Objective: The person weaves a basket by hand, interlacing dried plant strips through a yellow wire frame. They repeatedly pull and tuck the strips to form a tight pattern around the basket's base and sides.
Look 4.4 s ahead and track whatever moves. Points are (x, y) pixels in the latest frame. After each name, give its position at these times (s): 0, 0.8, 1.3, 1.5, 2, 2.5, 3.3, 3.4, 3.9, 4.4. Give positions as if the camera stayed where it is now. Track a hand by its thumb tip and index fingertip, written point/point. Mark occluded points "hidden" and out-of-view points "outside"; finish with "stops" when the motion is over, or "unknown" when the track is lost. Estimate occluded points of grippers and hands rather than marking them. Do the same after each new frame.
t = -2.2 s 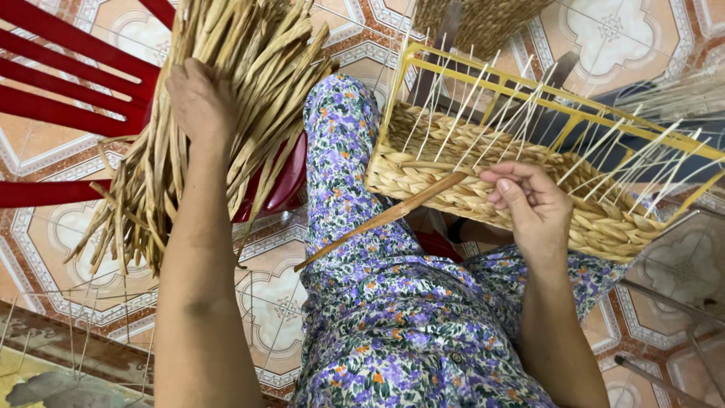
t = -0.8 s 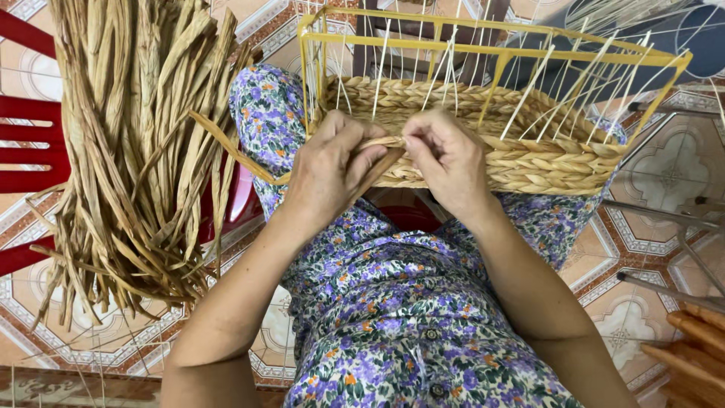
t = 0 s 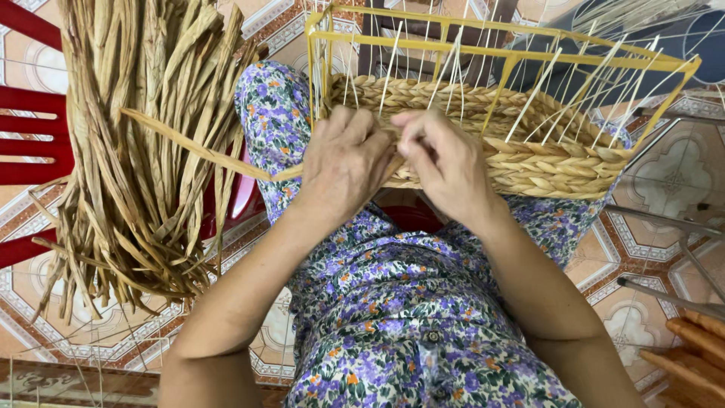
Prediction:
short brownish dried plant strip: (391, 168) (144, 149) (398, 71) (273, 126) (215, 139) (221, 144) (334, 170) (335, 173) (322, 127) (307, 72)
long tan dried plant strip: (232, 162) (306, 161) (224, 193) (230, 215) (223, 192) (254, 102) (181, 172) (313, 145) (328, 142) hidden
left hand: (399, 152)/(389, 135) (310, 137)/(289, 103) (380, 116)/(374, 127) (367, 157)/(366, 137) (334, 168)/(341, 142) (353, 149)/(335, 137) (329, 146)/(298, 107) (311, 153)/(296, 147) (321, 160)/(329, 131) (342, 117)/(336, 126)
right hand: (404, 137)/(411, 140) (374, 130)/(383, 127) (399, 122)/(398, 115) (376, 133)/(363, 112) (382, 112)/(395, 108) (358, 123)/(369, 125) (353, 130)/(354, 125) (357, 121)/(359, 118) (363, 121)/(361, 124) (353, 118)/(359, 117)

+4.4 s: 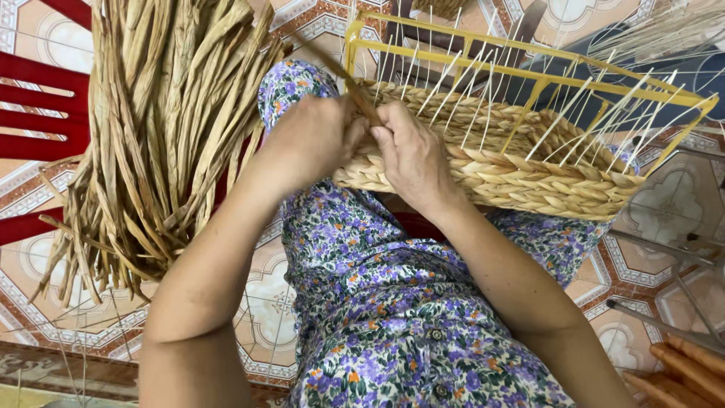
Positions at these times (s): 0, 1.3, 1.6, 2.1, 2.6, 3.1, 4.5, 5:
woven basket with yellow wire frame: (501, 136) (494, 130) (494, 127) (500, 125) (500, 125) (496, 121) (523, 113) (493, 109)
short brownish dried plant strip: (340, 77) hidden (200, 135) (310, 159) (308, 168) (308, 168) (304, 78) (658, 85)
long tan dried plant strip: hidden (312, 134) (234, 51) (259, 20) (352, 67) (229, 110) (313, 89) (461, 180)
left hand: (368, 123)/(360, 131) (313, 138)/(312, 119) (326, 147)/(321, 126) (334, 101)/(349, 84) (274, 107)/(286, 96) (138, 100)/(162, 94) (279, 28)/(281, 13) (332, 54)/outside
right hand: (377, 124)/(383, 124) (332, 149)/(336, 129) (345, 120)/(352, 112) (344, 109)/(352, 106) (421, 117)/(412, 102) (597, 123)/(595, 118) (385, 83)/(416, 16) (686, 140)/outside

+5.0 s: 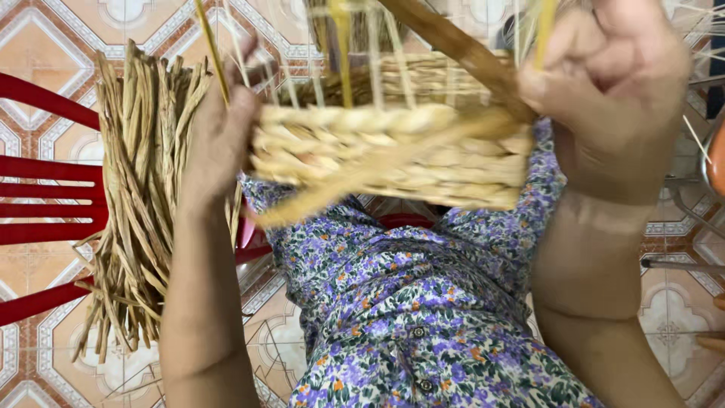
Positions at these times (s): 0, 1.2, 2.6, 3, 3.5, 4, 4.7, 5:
woven basket with yellow wire frame: (385, 102) (407, 123) (399, 118) (397, 117) (403, 112) (396, 113) (395, 112) (401, 111)
short brownish dried plant strip: (453, 45) (504, 121) (499, 159) (481, 174) (460, 193) (440, 210) (443, 99) (504, 78)
long tan dried plant strip: (374, 168) (426, 263) (486, 169) (399, 128) (379, 157) (287, 193) (314, 191) (305, 231)
left hand: (247, 95)/(240, 53) (489, 154)/(498, 138) (453, 183)/(469, 141) (417, 96)/(451, 123) (525, 174)/(523, 137) (397, 201)/(398, 156) (490, 180)/(466, 157) (475, 158)/(468, 150)
right hand: (541, 81)/(562, 23) (511, 137)/(515, 128) (526, 127)/(524, 115) (486, 141)/(496, 133) (489, 129)/(478, 129) (487, 130)/(489, 129) (474, 134)/(477, 128) (482, 133)/(478, 129)

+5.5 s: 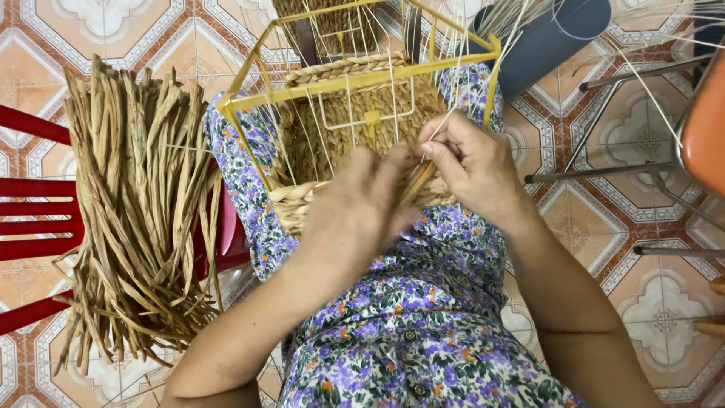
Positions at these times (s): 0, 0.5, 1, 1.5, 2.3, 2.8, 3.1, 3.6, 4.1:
short brownish dried plant strip: (417, 184) (406, 192) (396, 201) (384, 211) (360, 151) (374, 135) (363, 153) (344, 180) (353, 175)
long tan dried plant strip: (308, 193) (347, 141) (336, 170) (253, 230) (361, 184) (378, 194) (382, 193) (344, 232) (344, 232)
left hand: (406, 201)/(395, 159) (357, 185)/(339, 171) (399, 158)/(384, 161) (358, 196)/(337, 151) (356, 211)/(329, 154) (361, 166)/(364, 141) (369, 151)/(370, 137) (302, 200)/(317, 194) (157, 212)/(158, 208)
right hand: (427, 142)/(425, 139) (405, 153)/(408, 148) (425, 137)/(416, 130) (405, 156)/(402, 149) (389, 159)/(397, 143) (398, 160)/(389, 140) (396, 170)/(383, 156) (474, 145)/(471, 130) (544, 145)/(540, 137)

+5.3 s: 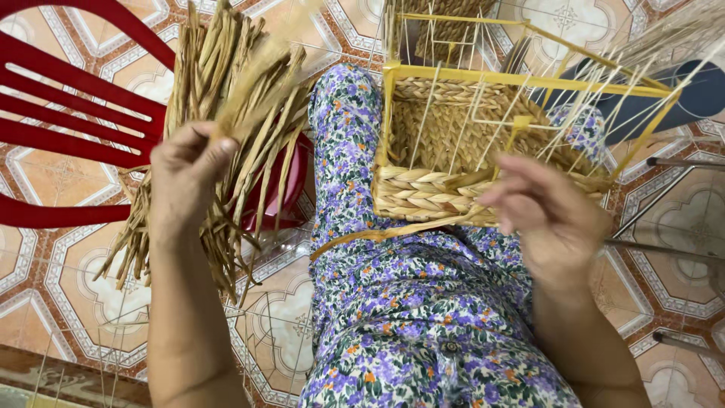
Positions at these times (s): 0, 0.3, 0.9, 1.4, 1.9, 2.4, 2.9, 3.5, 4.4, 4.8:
woven basket with yellow wire frame: (504, 136) (504, 136) (504, 136) (504, 136) (508, 134) (509, 130) (507, 131) (520, 128) (505, 131) (505, 132)
long tan dried plant strip: (402, 230) (402, 230) (402, 230) (402, 230) (459, 215) (464, 207) (466, 211) (382, 217) (336, 219) (455, 213)
long pale dried plant strip: (258, 74) (369, 151) (450, 180) (442, 250) (363, 220) (370, 209) (365, 211) (411, 189) (378, 176) (364, 170)
left hand: (228, 140)/(230, 140) (260, 177)/(266, 166) (111, 103)/(97, 102) (449, 267)/(468, 229) (486, 197)/(494, 175) (488, 163)/(478, 156) (492, 174)/(488, 165) (392, 204)/(401, 192) (500, 227)/(501, 205) (471, 246)/(477, 164)
right hand: (511, 202)/(511, 160) (477, 140)/(472, 117) (691, 182)/(685, 189) (465, 263)/(471, 251) (502, 176)/(509, 163) (507, 168)/(519, 160) (513, 168)/(517, 157) (503, 187)/(505, 163) (490, 168)/(483, 156) (487, 161)/(491, 150)

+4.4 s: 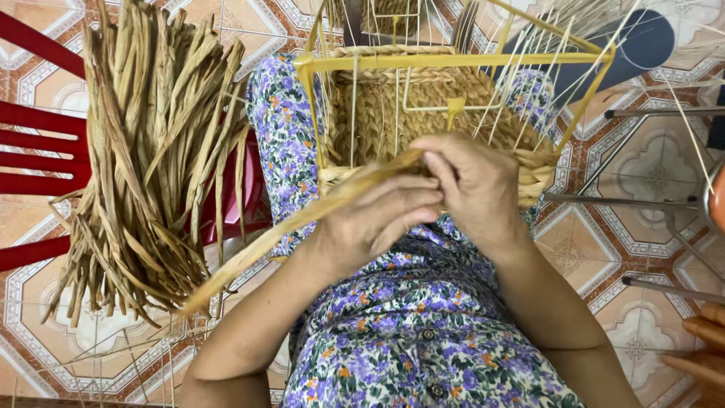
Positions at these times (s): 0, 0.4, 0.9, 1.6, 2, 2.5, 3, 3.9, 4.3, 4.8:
long tan dried plant strip: (294, 221) (415, 198) hidden hidden (368, 206) (341, 175) (400, 222) (260, 196) (284, 198) (305, 114)
long pale dried plant strip: (318, 177) (303, 173) (371, 162) (334, 186) (359, 171) hidden hidden (365, 185) (249, 144) (350, 172)
left hand: (442, 218)/(440, 196) (419, 241)/(408, 158) (378, 206)/(359, 174) (407, 188)/(421, 159) (337, 177)/(333, 164) (325, 183)/(337, 192) (371, 162)/(365, 162) (343, 203)/(331, 189) (296, 270)/(274, 228) (330, 128)/(349, 131)
right hand: (433, 153)/(424, 142) (430, 147)/(431, 135) (399, 162)/(401, 146) (416, 146)/(411, 139) (405, 151)/(406, 148) (386, 185)/(386, 156) (405, 148)/(399, 140) (402, 158)/(402, 151) (357, 160)/(359, 152) (378, 144)/(376, 133)

